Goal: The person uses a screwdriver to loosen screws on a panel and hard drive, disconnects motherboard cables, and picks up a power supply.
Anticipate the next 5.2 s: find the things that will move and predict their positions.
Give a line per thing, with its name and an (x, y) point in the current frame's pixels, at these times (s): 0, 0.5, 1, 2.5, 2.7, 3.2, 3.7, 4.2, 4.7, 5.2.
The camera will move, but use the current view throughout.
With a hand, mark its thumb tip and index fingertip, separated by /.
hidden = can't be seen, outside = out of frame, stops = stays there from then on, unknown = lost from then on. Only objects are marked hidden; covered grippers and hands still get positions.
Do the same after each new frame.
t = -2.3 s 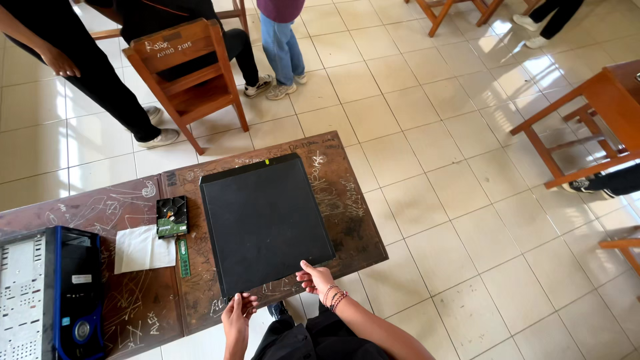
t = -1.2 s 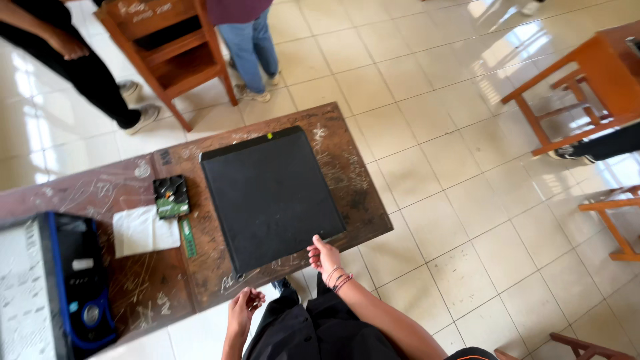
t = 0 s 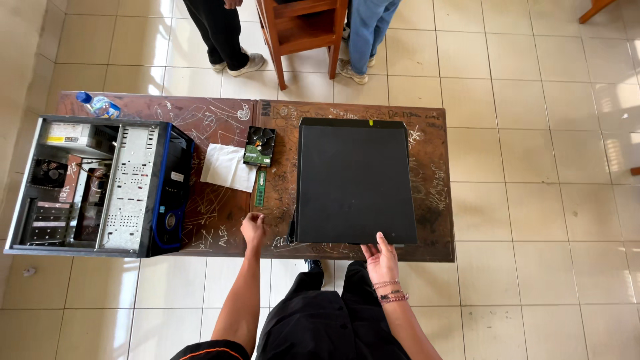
black computer side panel: (355, 183) (357, 185) (353, 184) (168, 174) (169, 202) (204, 200) (219, 197) (231, 210) (234, 208) (238, 207)
black-handled screwdriver: (292, 229) (292, 229) (292, 229) (292, 229) (292, 229) (292, 229) (282, 221) (269, 225) (317, 255) (307, 215)
left hand: (264, 214)/(263, 214) (268, 211)/(266, 212) (271, 213)/(265, 204) (180, 227)/(162, 207) (159, 244)/(148, 235) (185, 210)/(172, 208) (192, 202)/(170, 195) (200, 210)/(180, 201) (204, 209)/(182, 201) (248, 256)/(241, 261)
right hand: (378, 232)/(381, 234) (379, 234)/(383, 237) (372, 234)/(384, 245) (327, 232)/(312, 229) (300, 268)/(291, 265) (282, 244)/(283, 228) (280, 234)/(280, 231) (271, 237)/(268, 208) (315, 263)/(319, 233) (299, 219)/(300, 220)

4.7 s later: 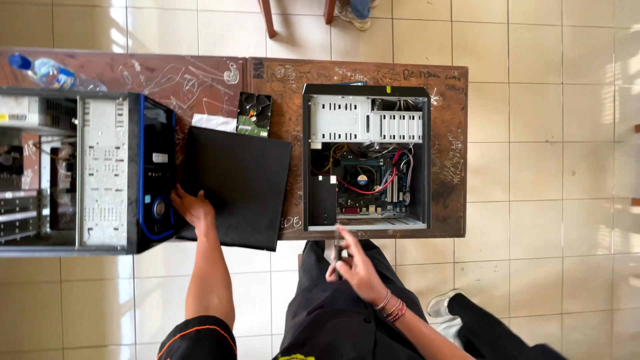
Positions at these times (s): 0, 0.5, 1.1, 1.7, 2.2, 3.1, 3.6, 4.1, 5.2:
black computer side panel: (234, 187) (239, 186) (243, 190) (245, 196) (234, 183) stops
black-handled screwdriver: (337, 250) (324, 207) hidden hidden hidden (429, 222) (424, 180) (409, 142) (420, 142)
left hand: (202, 191)/(175, 184) (254, 239)/(247, 243) (257, 242)/(254, 241) (256, 252)/(252, 249) (252, 233)/(251, 238) (323, 211)/(306, 203) (324, 207)/(316, 188) (373, 164)/(375, 160) (394, 191)/(391, 183)
right hand: (336, 262)/(339, 226) (315, 212)/(317, 213) (275, 122)/(281, 118) (290, 101)/(291, 103) (302, 149)/(304, 172) (424, 226)/(419, 218) (424, 189)/(420, 174) (406, 144)/(402, 138) (421, 139)/(413, 134)

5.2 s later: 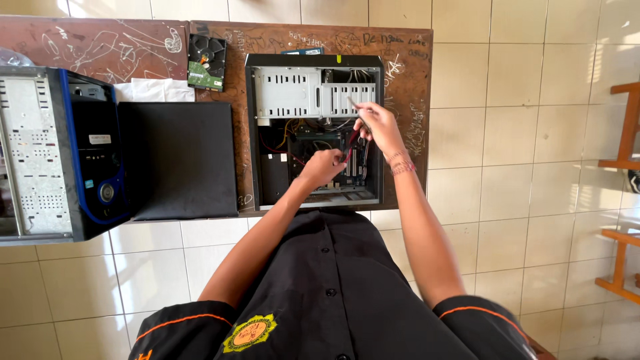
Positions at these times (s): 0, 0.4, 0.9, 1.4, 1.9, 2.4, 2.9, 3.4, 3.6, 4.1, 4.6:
black-handled screwdriver: (360, 116) (345, 152) (319, 160) (350, 115) (337, 111) (328, 84) (321, 80) (327, 79) (331, 83) (326, 81) hidden
left hand: (344, 165)/(343, 157) (339, 154)/(343, 145) (315, 170)/(322, 155) (322, 134)/(326, 132) (321, 118)/(325, 119) (321, 117)/(325, 123) (317, 119)/(318, 106) (341, 110)/(334, 107) (334, 112)/(331, 104) (327, 118)/(328, 112) (330, 118)/(332, 110)
right hand: (361, 113)/(355, 107) (341, 157)/(340, 153) (313, 166)/(315, 161) (348, 118)/(346, 114) (340, 110)/(341, 110) (330, 106)/(334, 103) (327, 94)/(322, 86) (334, 96)/(329, 90) (336, 106)/(326, 101) (322, 97)/(326, 91) (320, 105)/(318, 99)

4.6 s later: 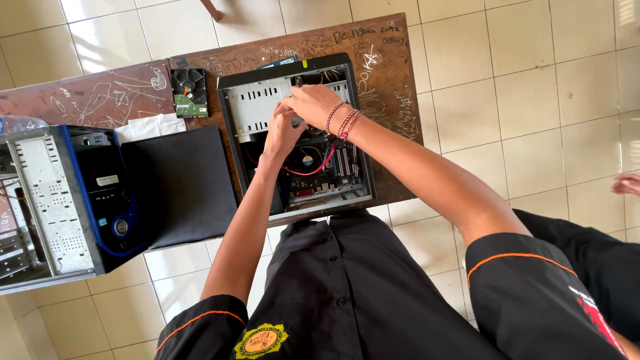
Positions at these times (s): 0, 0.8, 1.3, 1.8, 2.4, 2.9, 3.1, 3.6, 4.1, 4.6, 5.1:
black-handled screwdriver: hidden hidden hidden hidden (358, 111) (455, 136) (446, 144) (441, 139) (428, 127) (382, 131) (317, 179)
left hand: (308, 123)/(308, 115) (311, 121)/(308, 115) (314, 122)/(311, 101) (308, 117)/(303, 116) (312, 116)/(312, 115) (314, 118)/(309, 115) (312, 117)/(306, 114) (307, 117)/(303, 111) (304, 118)/(302, 119) (306, 110)/(301, 105) (302, 199)/(298, 179)
right hand: (296, 112)/(293, 108) (300, 106)/(303, 109) (296, 106)/(297, 109) (307, 106)/(307, 111) (329, 117)/(325, 112) (393, 150)/(390, 142) (386, 161)/(384, 152) (379, 156)/(375, 150) (371, 142)/(369, 142) (340, 153)/(334, 156) (291, 196)/(295, 191)

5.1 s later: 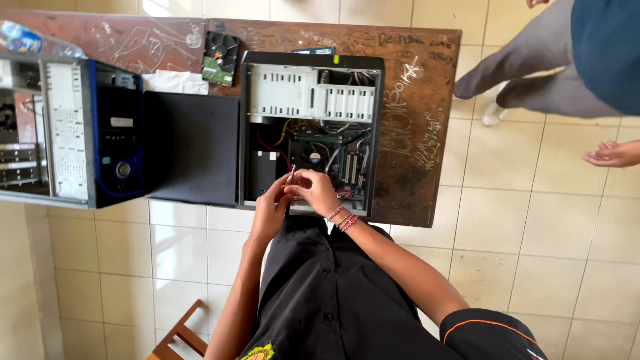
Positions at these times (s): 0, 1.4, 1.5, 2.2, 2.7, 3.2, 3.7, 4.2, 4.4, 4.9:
black-handled screwdriver: (290, 185) (162, 180) (162, 180) (162, 180) (162, 180) (162, 180) (162, 180) (162, 180) hidden hidden
left hand: (291, 194)/(292, 174) (288, 164)/(294, 152) (317, 149)/(308, 136) (327, 124)/(320, 135) (333, 129)/(321, 139) (324, 132)/(319, 139) (315, 144)/(316, 130) (280, 181)/(265, 156) (280, 181)/(262, 154) (251, 190)/(251, 183)
right hand: (281, 189)/(287, 184) (325, 134)/(329, 135) (327, 131)/(326, 134) (323, 138)/(323, 141) (339, 145)/(341, 130) (327, 130)/(334, 120) (319, 125)/(325, 127) (320, 162)/(324, 155) (318, 173)/(322, 172) (298, 176)/(288, 169)

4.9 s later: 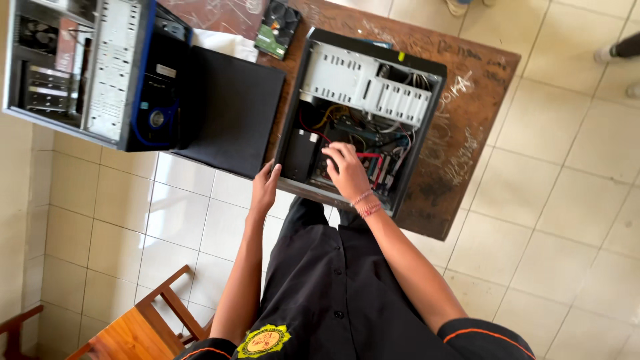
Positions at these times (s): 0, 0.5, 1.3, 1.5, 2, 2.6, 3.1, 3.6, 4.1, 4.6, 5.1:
black-handled screwdriver: hidden hidden (162, 114) (165, 105) (308, 199) (460, 253) (457, 217) (361, 169) (350, 171) (389, 174) (262, 134)
red SATA cable: (366, 155) (366, 155) (366, 155) (366, 155) (366, 155) (345, 148) (376, 121) (251, 91) (350, 139) stops
left hand: (278, 164)/(278, 158) (238, 165)/(227, 157) (191, 137)/(190, 121) (226, 134)/(218, 107) (327, 176)/(342, 166) (370, 184)/(370, 185) (361, 175)/(356, 178) (217, 148)/(221, 152) (260, 161)/(263, 156) (297, 146)/(307, 144) (303, 187)/(309, 169)
right hand: (329, 160)/(322, 151) (352, 178)/(339, 171) (368, 172)/(357, 163) (354, 166)/(350, 155) (363, 196)/(372, 180) (412, 230)/(414, 225) (418, 212)/(410, 211) (392, 169)/(386, 184) (407, 184)/(398, 174) (418, 190)/(433, 178) (324, 171)/(328, 159)

